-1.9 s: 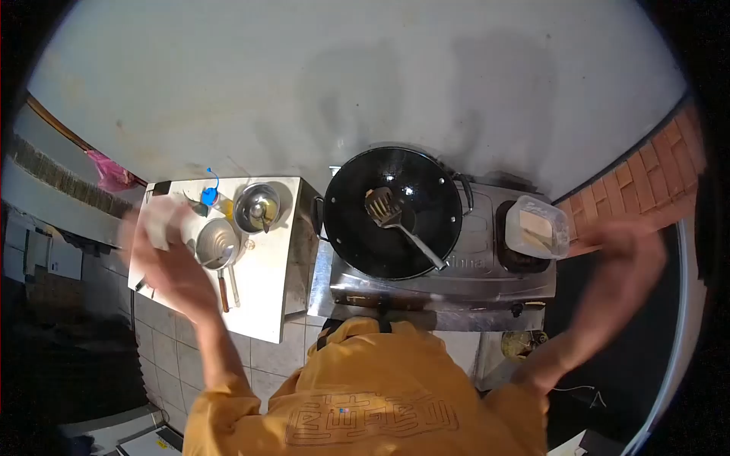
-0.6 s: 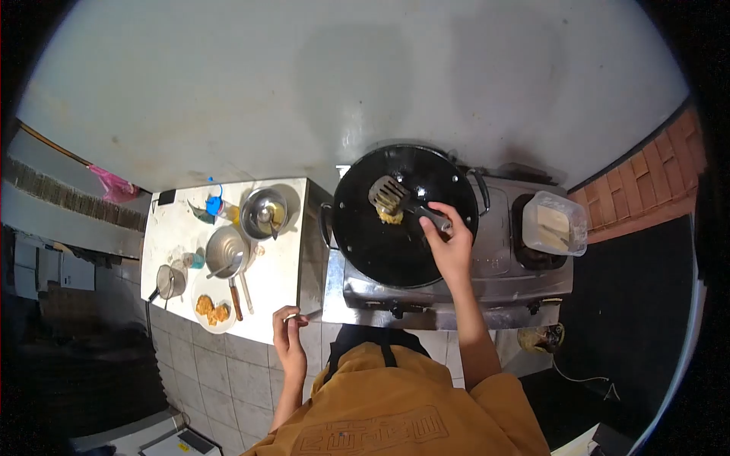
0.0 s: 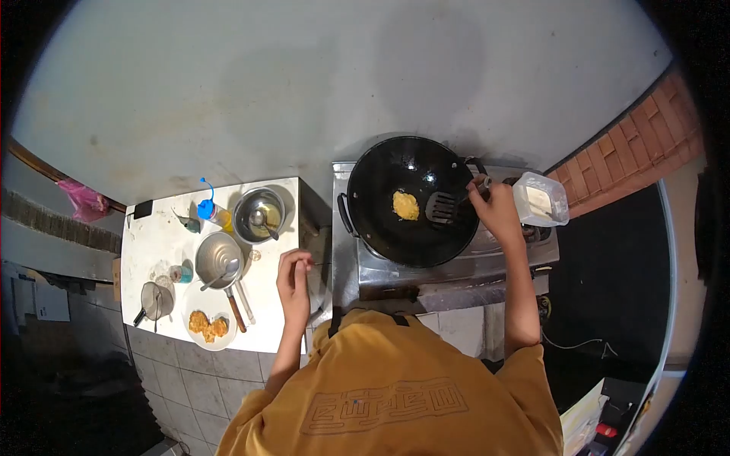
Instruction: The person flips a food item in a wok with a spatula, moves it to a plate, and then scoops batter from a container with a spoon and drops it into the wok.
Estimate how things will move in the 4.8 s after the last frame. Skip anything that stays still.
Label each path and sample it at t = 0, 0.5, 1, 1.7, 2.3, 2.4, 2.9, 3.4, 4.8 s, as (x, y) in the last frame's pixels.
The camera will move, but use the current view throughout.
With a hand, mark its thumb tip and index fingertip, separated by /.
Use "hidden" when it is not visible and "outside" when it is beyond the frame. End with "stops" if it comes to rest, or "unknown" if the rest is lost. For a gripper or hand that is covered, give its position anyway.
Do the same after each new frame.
slotted metal spatula: (459, 202) (433, 194) (401, 179) (430, 192) (430, 189) (422, 186) (397, 181) (411, 198) (443, 204)
golden fritter: (405, 205) (398, 202) (381, 199) (399, 201) (397, 202) (392, 201) (384, 202) (396, 213) (412, 201)
left hand: (303, 260)/(310, 258) (346, 238)/(342, 213) (340, 236)/(341, 213) (343, 234)/(345, 213) (340, 243)/(340, 221) (335, 244)/(336, 224) (329, 246)/(330, 227) (340, 245)/(340, 226) (345, 242)/(344, 223)
right hand: (473, 188)/(476, 188) (457, 189)/(458, 190) (430, 192)/(430, 188) (458, 205)/(461, 207) (459, 192)/(458, 195) (453, 191)/(453, 193) (428, 200)/(428, 195) (434, 228)/(434, 218) (453, 225)/(457, 223)

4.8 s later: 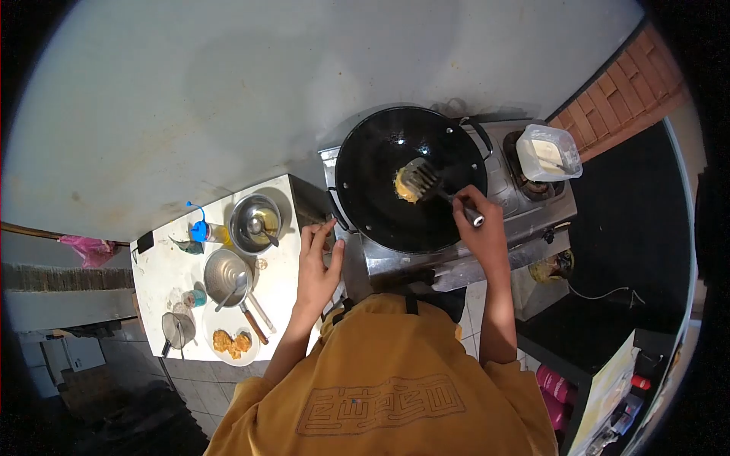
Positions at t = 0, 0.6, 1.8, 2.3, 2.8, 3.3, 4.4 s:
slotted metal spatula: (440, 192) (451, 186) (444, 200) (438, 202) (461, 186) (433, 193) (461, 201)
golden fritter: (407, 184) (402, 187) (393, 191) (399, 186) (404, 188) (386, 189) (410, 189)
left hand: (341, 244)/(336, 223) (333, 242)/(326, 221) (328, 239)/(329, 233) (327, 236)/(328, 235) (324, 239)/(327, 238) (320, 239)/(323, 239) (310, 232)/(314, 230)
right hand: (459, 204)/(462, 200) (465, 203)/(464, 198) (460, 231)/(459, 227) (450, 223)/(449, 222) (475, 199)/(473, 200) (450, 204)/(447, 205) (472, 226)/(472, 224)

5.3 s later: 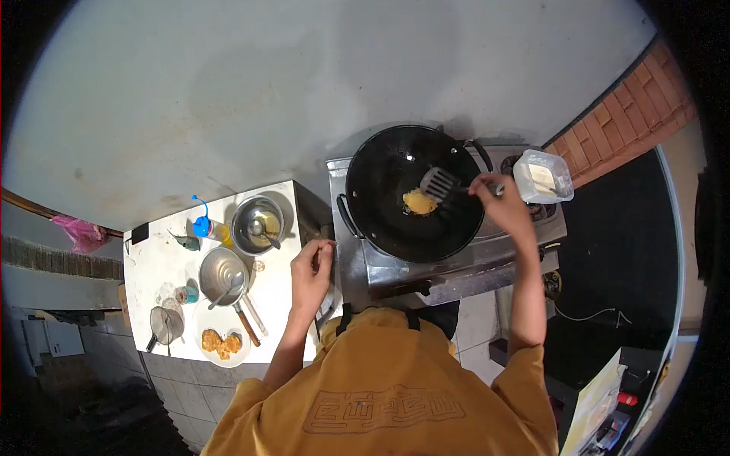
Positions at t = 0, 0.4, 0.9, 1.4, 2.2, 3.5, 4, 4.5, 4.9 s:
slotted metal spatula: (459, 188) (466, 183) (446, 188) (439, 195) (461, 172) (437, 208) (431, 211) (431, 215) (440, 216)
golden fritter: (419, 202) (411, 199) (389, 188) (383, 186) (405, 187) (415, 194) (413, 191) (410, 205) (414, 196)
left hand: (329, 247)/(332, 247) (323, 253)/(327, 254) (324, 242)/(328, 246) (321, 244)/(326, 246) (324, 250)/(328, 250) (303, 241)/(320, 265) (302, 255)/(320, 279) (301, 256)/(320, 279) (306, 258)/(325, 282)
right hand: (479, 183)/(476, 192) (480, 158)/(480, 164) (467, 184)/(465, 191) (455, 185)/(458, 198) (468, 155)/(473, 166) (460, 210)/(454, 220) (443, 223)/(444, 219) (443, 221)/(445, 221) (459, 217)/(458, 216)

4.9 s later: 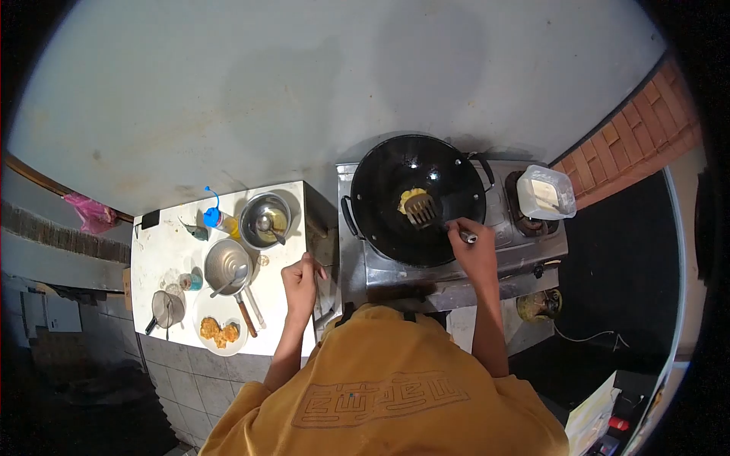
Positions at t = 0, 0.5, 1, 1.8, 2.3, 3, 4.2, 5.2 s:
slotted metal spatula: (437, 222) (431, 226) (441, 224) (459, 215) (449, 208) (445, 208) (445, 208) (454, 205)
left hand: (307, 253)/(323, 276) (311, 260)/(326, 284) (325, 244)/(338, 269) (316, 256)/(331, 281) (312, 254)/(327, 278) (308, 247)/(324, 272) (311, 249)/(325, 273) (314, 248)/(327, 273)
right hand: (455, 225)/(454, 224) (449, 227)/(449, 226) (460, 233)/(458, 231) (465, 200)/(477, 211) (460, 189)/(467, 199) (458, 183)/(468, 192) (460, 186)/(468, 197) (471, 186)/(473, 194)

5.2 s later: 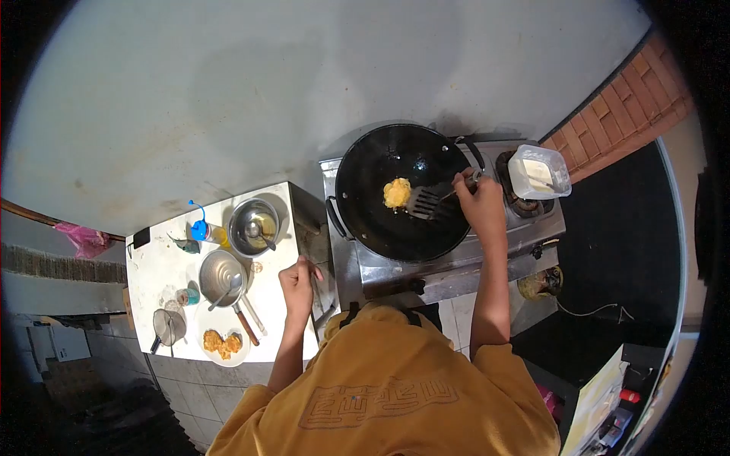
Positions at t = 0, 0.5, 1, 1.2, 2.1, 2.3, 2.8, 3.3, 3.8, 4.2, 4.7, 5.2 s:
slotted metal spatula: (444, 197) (445, 197) (433, 185) (426, 183) (444, 189) (429, 191) (423, 212) (431, 231) (419, 234) (422, 244) (420, 247) (422, 252)
golden fritter: (397, 193) (398, 192) (389, 186) (384, 186) (401, 200) (392, 199) (382, 200) (386, 213) (375, 214) (383, 222) stops
right hand: (460, 176)/(463, 184) (460, 177)/(464, 185) (450, 168)/(454, 175) (442, 167)/(446, 172) (462, 170)/(462, 174) (451, 173)/(449, 180) (446, 218)/(440, 220) (455, 250)/(449, 250) (443, 256)/(437, 256) (445, 273)/(442, 272) (437, 284)/(436, 280) (438, 285)/(436, 284)

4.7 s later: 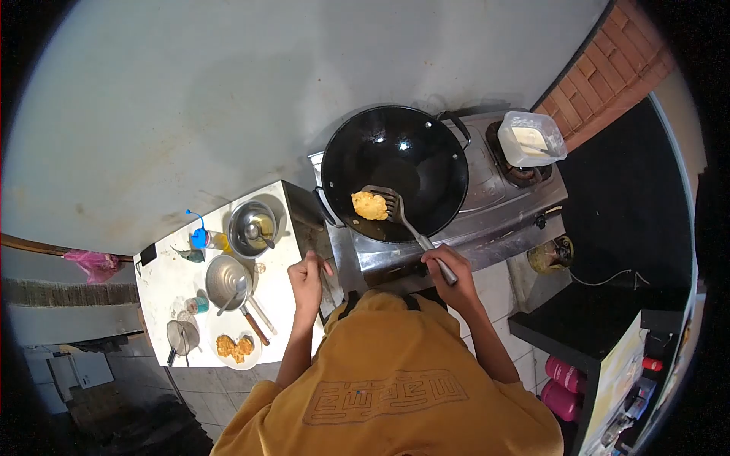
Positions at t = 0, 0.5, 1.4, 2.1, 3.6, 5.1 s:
slotted metal spatula: (408, 226) (412, 231) (425, 235) (437, 233) (449, 230) (469, 217)
golden fritter: (370, 205) (375, 210) (384, 217) (398, 220) (408, 223) (434, 220)
left hand: (311, 250)/(329, 274) (312, 254)/(329, 276) (330, 268)/(348, 289) (347, 288)/(370, 306) (371, 306)/(393, 319) (386, 296)/(406, 311)
right hand: (432, 262)/(429, 258) (433, 263)/(431, 262) (449, 261)/(449, 263) (465, 260)/(464, 261) (476, 250)/(475, 251) (501, 232)/(499, 231)

